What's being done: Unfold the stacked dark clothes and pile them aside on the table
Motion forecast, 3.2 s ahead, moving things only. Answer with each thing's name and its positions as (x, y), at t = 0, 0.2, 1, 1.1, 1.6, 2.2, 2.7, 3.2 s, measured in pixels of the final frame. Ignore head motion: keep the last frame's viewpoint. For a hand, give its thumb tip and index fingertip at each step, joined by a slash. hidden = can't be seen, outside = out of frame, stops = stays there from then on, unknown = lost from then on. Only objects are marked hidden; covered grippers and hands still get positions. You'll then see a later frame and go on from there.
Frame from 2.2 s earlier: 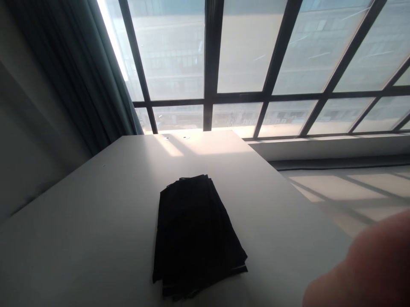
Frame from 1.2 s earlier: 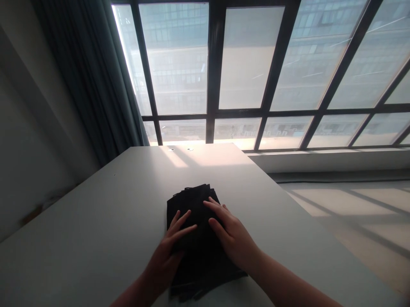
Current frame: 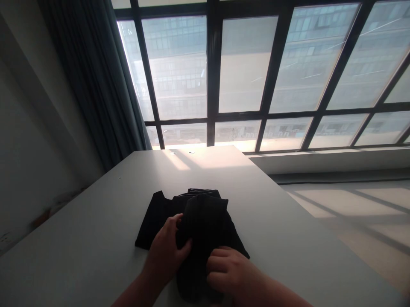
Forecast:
black garment: (195, 237) (196, 240) (196, 238) (196, 240) (194, 242) (193, 242) (199, 250) (192, 255)
left hand: (185, 237)/(183, 219) (175, 228)/(179, 222) (176, 238)/(179, 241) (173, 232)/(175, 233) unknown
right hand: outside/(219, 296) outside (241, 252)/(234, 251) (234, 260)/(227, 258) (229, 250)/(237, 252) (236, 258)/(236, 265) (267, 277)/(269, 294) outside

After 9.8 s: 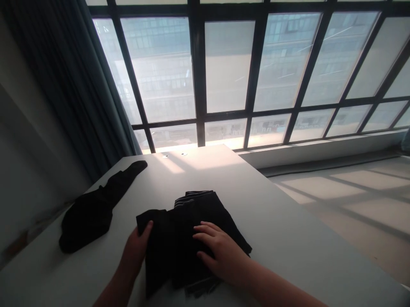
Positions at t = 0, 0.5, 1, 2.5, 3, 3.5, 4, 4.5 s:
black garment: (186, 243) (193, 240) (198, 245) (145, 238) (110, 164) (98, 207) stops
left hand: (153, 223)/(153, 225) (182, 239)/(192, 225) (179, 245)/(182, 246) (130, 176)/(131, 175) (79, 158)/(76, 163) (99, 237)/(101, 233) (186, 240)/(190, 233) (169, 242)/(172, 228)
right hand: (200, 256)/(190, 241) (199, 254)/(193, 252) (231, 227)/(229, 231) unknown

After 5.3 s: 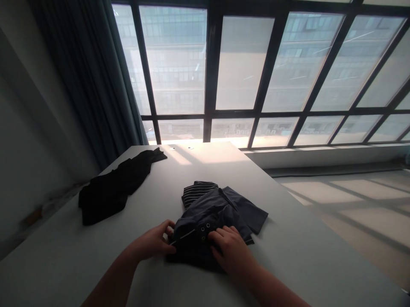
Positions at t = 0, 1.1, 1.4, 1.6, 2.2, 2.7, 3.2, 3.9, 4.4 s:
navy garment with white trim: (215, 222) (220, 223) (219, 221) (219, 221) (221, 230) (224, 221) (223, 238) (228, 238) (231, 241)
left hand: (174, 255)/(178, 231) (179, 230)/(177, 236) (177, 274)/(184, 263) (164, 263)/(168, 266) (153, 247)/(157, 245) (178, 257)/(178, 265) (164, 243)/(170, 251) (190, 270)/(194, 260) (188, 255)/(191, 259)
right hand: (215, 244)/(210, 242) (208, 248)/(204, 238) (210, 250)/(202, 239) (210, 252)/(205, 245) (231, 238)/(229, 236) (216, 264)/(201, 230) (223, 248)/(223, 257) (222, 288)/(196, 253) (220, 288)/(204, 286)

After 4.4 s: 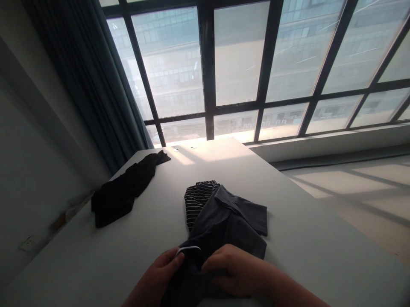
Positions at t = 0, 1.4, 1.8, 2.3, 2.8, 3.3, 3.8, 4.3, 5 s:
navy garment with white trim: (221, 237) hidden (130, 178) stops
black and white striped garment: (197, 200) (197, 200) (204, 209) (203, 209) (193, 204) (191, 209) (187, 205) (179, 204) (189, 210)
right hand: (216, 284)/(201, 282) (213, 235)/(210, 236) (218, 283)/(200, 253) (222, 217)/(224, 223) (205, 216)/(199, 204) (215, 218)/(215, 219) (216, 227)/(206, 234) (202, 230)/(204, 229) (221, 217)/(223, 225)

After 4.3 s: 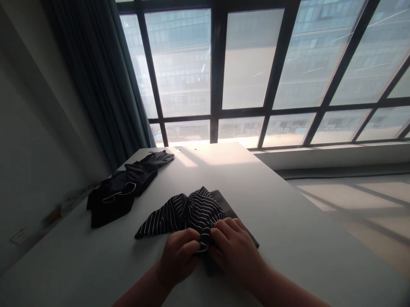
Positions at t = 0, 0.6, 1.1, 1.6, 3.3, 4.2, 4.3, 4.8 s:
black and white striped garment: (189, 215) (197, 220) (210, 222) (216, 232) (130, 176) stops
grey-brown garment: (229, 213) (229, 213) (229, 213) (229, 213) (229, 213) (239, 270) (232, 262) (222, 250)
left hand: (197, 245)/(201, 249) (189, 231)/(194, 232) (191, 207)/(177, 213) (201, 228)/(186, 229) (113, 200)/(114, 203) (202, 239)/(202, 231) (199, 236)/(199, 225) (198, 253)/(207, 228)
right hand: (209, 244)/(211, 243) (232, 232)/(234, 242) (255, 190)/(262, 196) (268, 213)/(274, 213) (275, 280)/(250, 253) (215, 190)/(233, 195) (217, 182)/(230, 187) (224, 256)/(217, 246)

